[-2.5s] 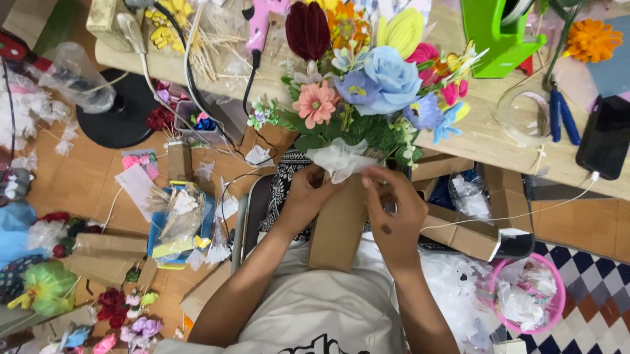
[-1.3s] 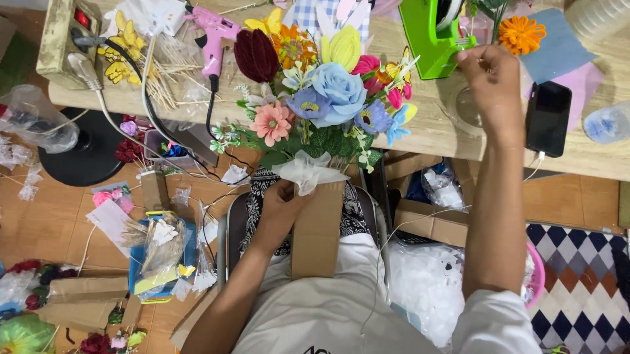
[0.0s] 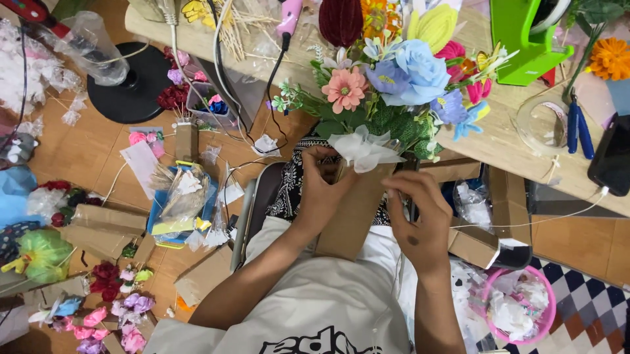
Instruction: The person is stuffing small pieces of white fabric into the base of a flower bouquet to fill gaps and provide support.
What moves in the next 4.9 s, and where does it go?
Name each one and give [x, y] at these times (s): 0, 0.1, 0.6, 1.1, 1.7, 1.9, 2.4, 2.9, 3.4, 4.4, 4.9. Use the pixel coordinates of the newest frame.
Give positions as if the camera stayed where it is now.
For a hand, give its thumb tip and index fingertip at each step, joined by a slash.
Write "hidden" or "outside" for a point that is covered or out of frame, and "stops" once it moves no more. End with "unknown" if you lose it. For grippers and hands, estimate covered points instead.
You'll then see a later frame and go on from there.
left hand: [361, 165]/[330, 154] [359, 166]/[329, 154] [360, 169]/[328, 153] [358, 170]/[326, 151] [358, 174]/[325, 152] [358, 174]/[326, 150] [352, 169]/[334, 146] [353, 168]/[335, 142] [369, 164]/[344, 127] [361, 166]/[357, 149] [362, 162]/[352, 143]
right hand: [394, 186]/[382, 177] [398, 192]/[387, 187] [377, 178]/[394, 134] [366, 165]/[375, 113] [357, 163]/[360, 106] [357, 163]/[359, 106] [355, 161]/[392, 117] [386, 164]/[387, 162] [381, 153]/[378, 149] [375, 150]/[383, 133] [387, 172]/[393, 166]

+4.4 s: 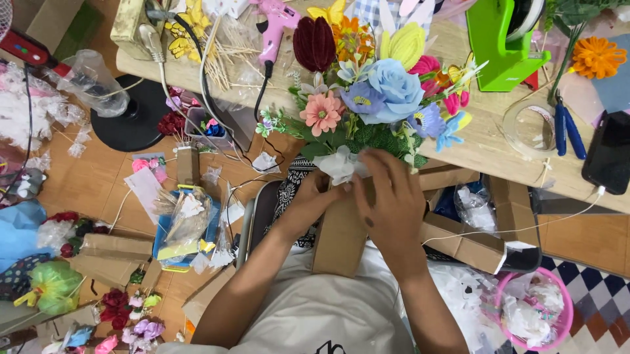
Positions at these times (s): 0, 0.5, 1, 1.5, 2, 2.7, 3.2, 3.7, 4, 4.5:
artificial flower bouquet in cardboard holder: [358, 128] [355, 128] [346, 123] [243, 111] [203, 125] [180, 171] [252, 197] [325, 103] [366, 116] [376, 130]
folded white fabric piece: hidden hidden hidden hidden [325, 66] hidden hidden [502, 112] [524, 228] [446, 255]
white fabric piece on a stick: hidden hidden hidden hidden [325, 62] hidden hidden [507, 107] [528, 223] [449, 251]
left hand: [350, 183]/[346, 166] [347, 180]/[338, 161] [347, 181]/[333, 160] [271, 187]/[258, 170] [231, 217]/[234, 197] [233, 224]/[227, 205] [251, 219]/[249, 204] [309, 184]/[302, 153] [351, 181]/[349, 159] [349, 206]/[326, 176]
right hand: [356, 169]/[361, 153] [370, 190]/[375, 184] [374, 187]/[381, 180] [427, 176]/[431, 167] [375, 148]/[375, 140] [362, 30]/[351, 12] outside [544, 65]/[521, 46] [559, 197]/[541, 182] [452, 220]/[445, 203]

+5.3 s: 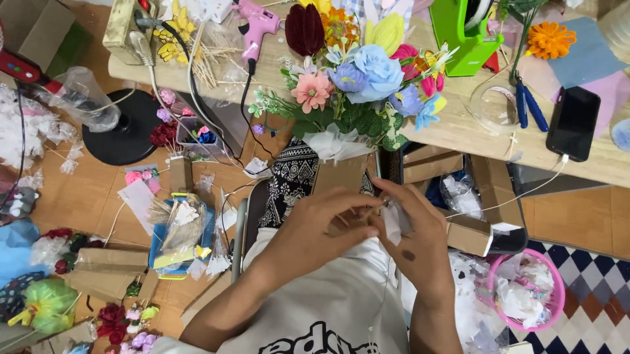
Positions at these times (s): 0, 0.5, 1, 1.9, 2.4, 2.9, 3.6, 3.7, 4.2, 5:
folded white fabric piece: [394, 221] [399, 216] [390, 225] [394, 207] [404, 195] [399, 194] [380, 203] [379, 204] [352, 184] [373, 198]
white fabric piece on a stick: [392, 216] [389, 212] [378, 221] [321, 193] [286, 105] [246, 5] stops
left hand: [374, 233]/[379, 203] [343, 212]/[351, 210] [326, 209]/[335, 205] [272, 175]/[279, 162] unknown
right hand: [372, 214]/[372, 180] [379, 222]/[383, 180] [374, 228]/[377, 193] [388, 209]/[373, 201] [396, 201]/[390, 195] [391, 200]/[391, 182] [366, 214]/[367, 182] [368, 215]/[372, 178] [385, 186]/[376, 168] [427, 203]/[405, 173]

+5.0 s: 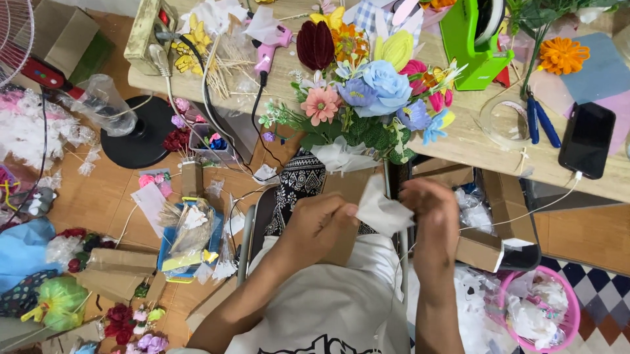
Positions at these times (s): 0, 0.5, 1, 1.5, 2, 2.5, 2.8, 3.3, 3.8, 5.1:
folded white fabric piece: [380, 209] [398, 241] [404, 241] [404, 243] [408, 241] [405, 231] [373, 198] [384, 203] [378, 169] [365, 161]
left hand: [355, 204]/[344, 228] [359, 222]/[362, 235] [369, 231]/[373, 227] [370, 221]/[365, 223] [374, 218]/[373, 221] [374, 212]/[380, 213] [363, 206]/[367, 210] [368, 215]/[363, 223] [358, 192]/[345, 196] [358, 174]/[349, 160]
right hand: [435, 217]/[413, 186] [374, 241]/[383, 228] [383, 241]/[386, 231] [380, 234]/[379, 230] [383, 230]/[384, 230] [397, 260]/[425, 197] [398, 229]/[409, 197] [366, 215]/[368, 203] [366, 181]/[365, 184] [367, 174]/[372, 168]

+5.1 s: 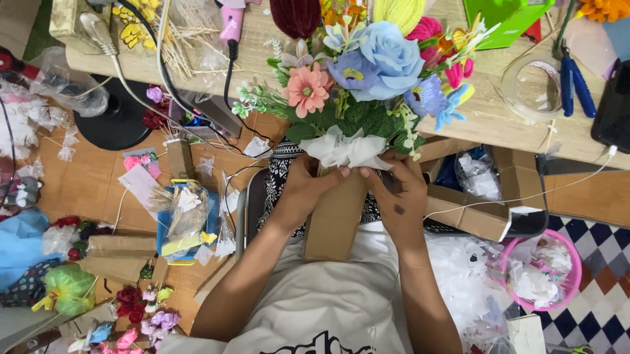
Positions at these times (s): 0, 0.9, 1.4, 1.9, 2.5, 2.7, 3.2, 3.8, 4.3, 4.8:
folded white fabric piece: [362, 152] [349, 154] [352, 153] [351, 153] [347, 149] [346, 147] [348, 152] [360, 170] [360, 170] [325, 204]
left hand: [355, 169]/[344, 148] [344, 172]/[342, 160] [344, 171]/[342, 160] [349, 170]/[318, 138] [340, 170]/[303, 137] [340, 171]/[301, 137] [336, 174]/[290, 152] [337, 190]/[332, 176] [343, 181]/[342, 177] [358, 208]/[342, 208]
right hand: [365, 169]/[370, 162] outside [531, 21]/[528, 32] [411, 185]/[408, 185] [346, 177]/[342, 180] [339, 174]/[339, 178] [355, 192]/[347, 189] [360, 190]/[356, 191] [358, 204]/[351, 202] [359, 224]/[363, 210]

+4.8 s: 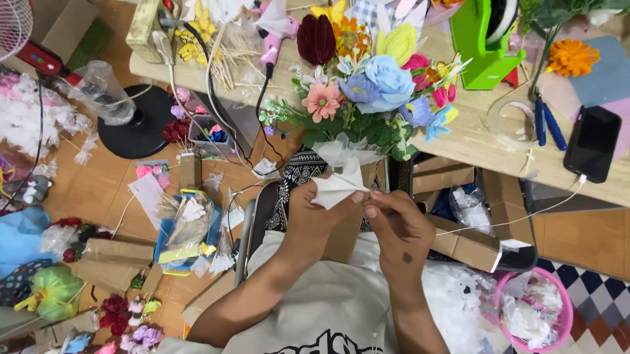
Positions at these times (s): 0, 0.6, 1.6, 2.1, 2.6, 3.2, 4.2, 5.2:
folded white fabric piece: [339, 188] [340, 189] [345, 190] [343, 163] [359, 176] [365, 158] stops
left hand: [366, 193]/[352, 193] [371, 195]/[361, 189] [371, 201]/[358, 201] [353, 184]/[337, 164] [352, 193]/[343, 172] [350, 174]/[345, 166] [353, 168]/[323, 155] [354, 168]/[334, 157]
right hand: [366, 207]/[370, 194] [365, 201]/[378, 180] [379, 199]/[380, 198] [374, 189]/[359, 172] [358, 194]/[358, 192] [364, 175]/[366, 173] [358, 168]/[361, 170] [368, 172]/[380, 177]

